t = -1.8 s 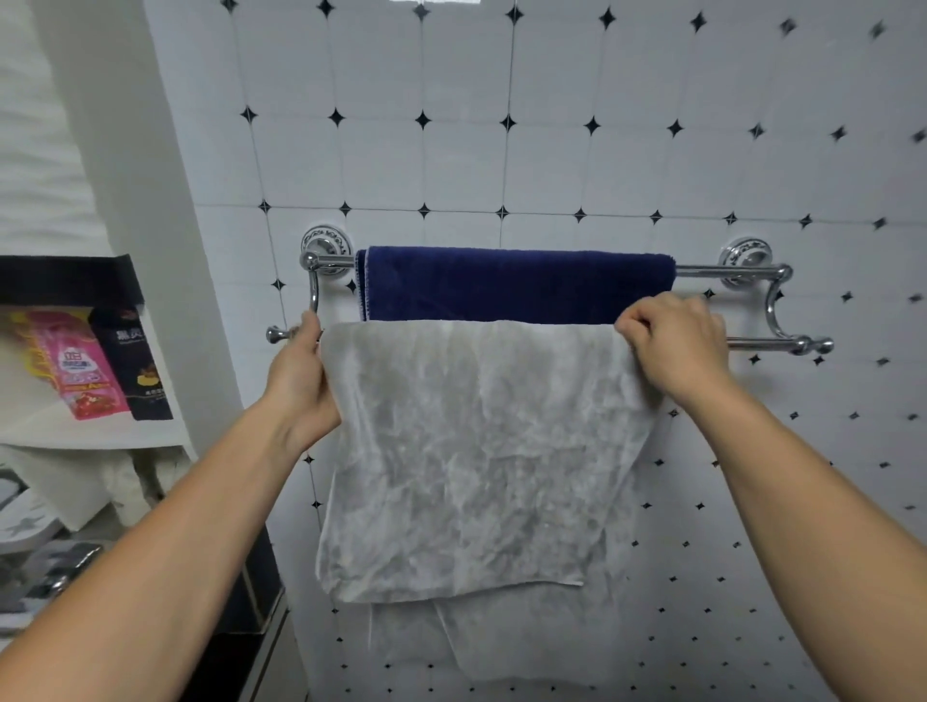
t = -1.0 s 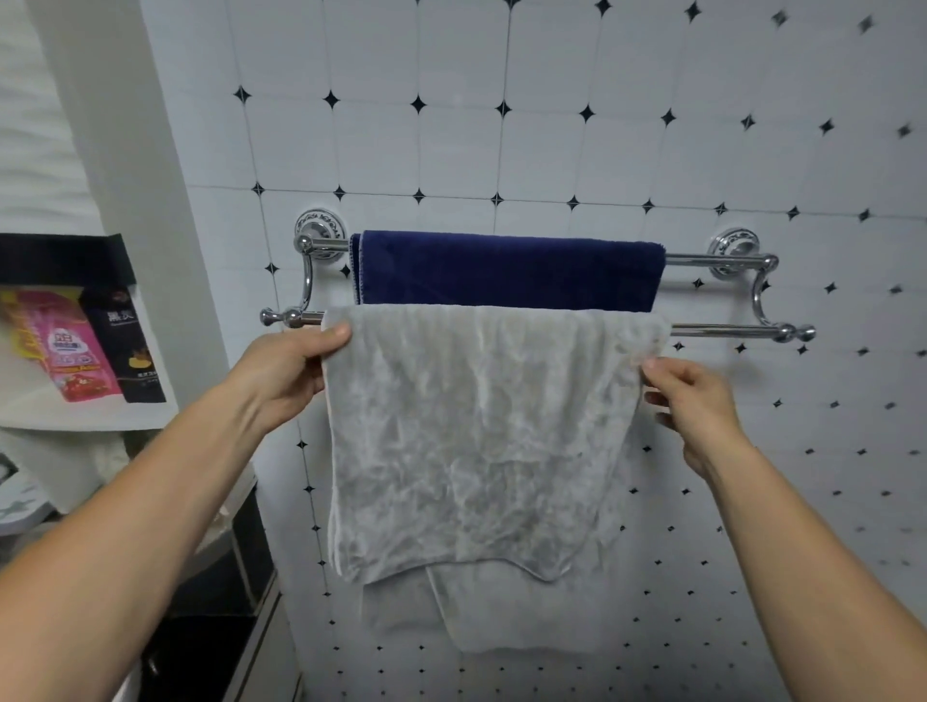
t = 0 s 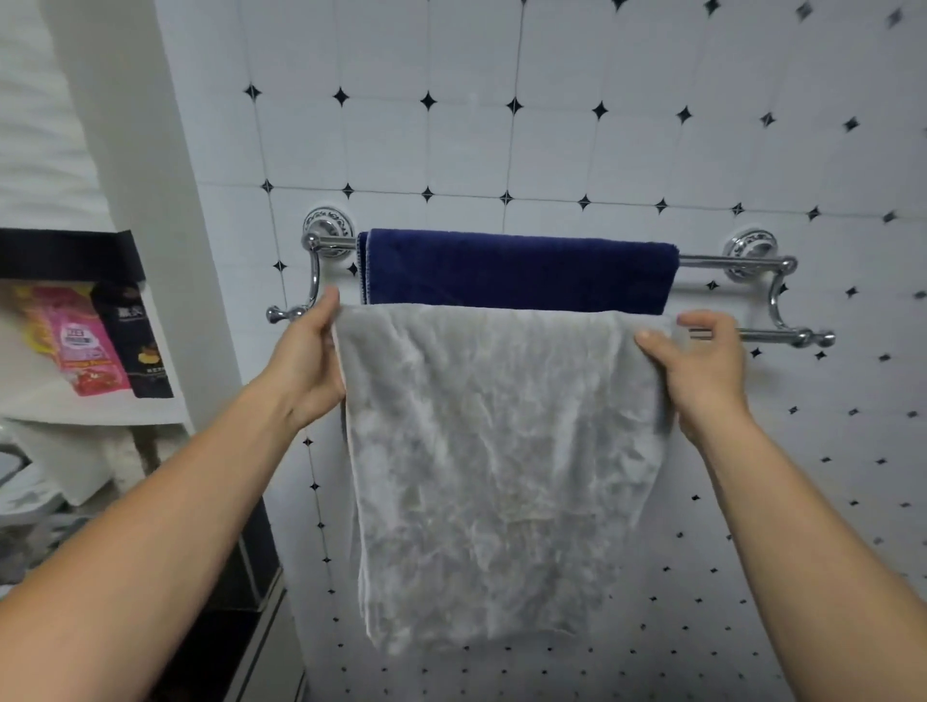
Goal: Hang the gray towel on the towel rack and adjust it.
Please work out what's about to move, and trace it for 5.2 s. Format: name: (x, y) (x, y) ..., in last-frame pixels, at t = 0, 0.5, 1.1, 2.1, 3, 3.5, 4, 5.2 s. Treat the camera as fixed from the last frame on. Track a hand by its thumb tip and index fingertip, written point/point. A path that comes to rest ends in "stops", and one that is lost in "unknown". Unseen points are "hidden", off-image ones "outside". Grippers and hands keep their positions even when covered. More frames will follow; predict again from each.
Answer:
gray towel: (500, 463) (504, 451) (510, 450) (508, 456) (502, 431) (513, 447) (516, 447) (496, 453)
left hand: (334, 287)/(386, 307) (318, 308)/(353, 329) (359, 325)/(375, 325) (369, 480)/(366, 487) (396, 573)/(398, 563) (423, 593)/(422, 578) (402, 608)/(407, 598) (391, 593)/(379, 590)
right hand: (642, 327)/(676, 318) (690, 327)/(691, 333) (644, 390)/(635, 384) (596, 557)/(602, 544) (582, 653)/(594, 656) outside (545, 590)/(560, 611) (382, 335)/(379, 310)

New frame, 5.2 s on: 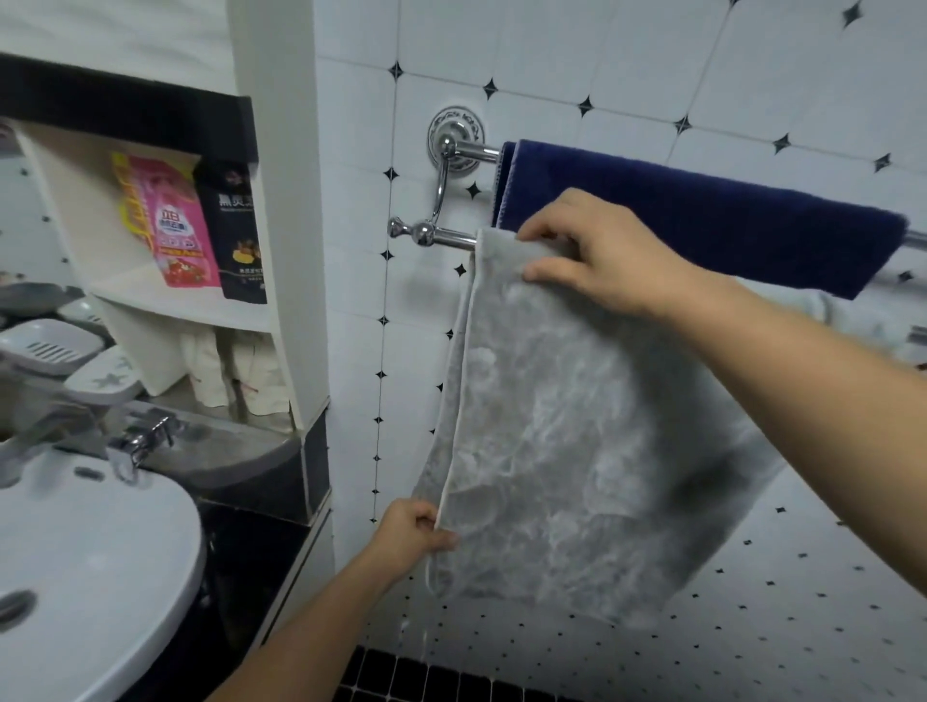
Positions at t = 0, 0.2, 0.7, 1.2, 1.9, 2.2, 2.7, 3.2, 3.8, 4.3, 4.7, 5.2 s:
gray towel: (616, 427) (615, 424) (610, 423) (604, 437) (610, 421) (622, 425) (649, 441) (648, 427) (650, 427) (628, 410) (624, 405) (607, 394)
left hand: (457, 543)/(448, 538) (458, 539)/(451, 536) (433, 504)/(416, 493) (436, 533)/(423, 532) (473, 287)/(474, 300) (502, 244)/(518, 266) (527, 256)/(534, 261) (530, 260)/(522, 252) (523, 259)/(516, 262) (495, 458)/(486, 455) (488, 485)/(488, 479) (466, 517)/(468, 500)
right hand: (520, 270)/(518, 239) (525, 234)/(529, 237) (540, 247)/(544, 252) (504, 250)/(507, 247) (814, 294)/(805, 294) (848, 325)/(854, 364) (899, 299)/(895, 313) (898, 300)/(893, 293) (908, 296)/(900, 300) (692, 521)/(705, 503) (672, 589)/(673, 569) (653, 609)/(664, 606)

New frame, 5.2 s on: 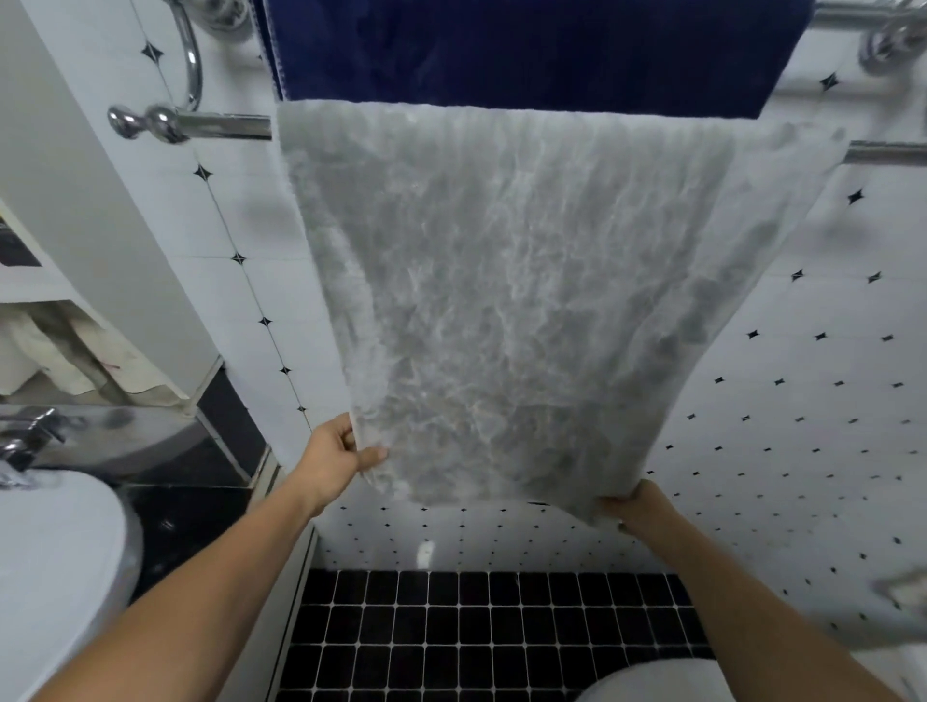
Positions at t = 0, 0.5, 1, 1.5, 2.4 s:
gray towel: (521, 297) (524, 287) (520, 297) (520, 303) (532, 354)
left hand: (382, 457)/(381, 439) (374, 460)/(351, 454) (398, 389)/(383, 374) (382, 421)/(378, 403) (321, 149)/(314, 164)
right hand: (591, 504)/(605, 498) (588, 513)/(606, 494) (610, 429)/(619, 420) (630, 463)/(638, 465) (803, 148)/(801, 187)

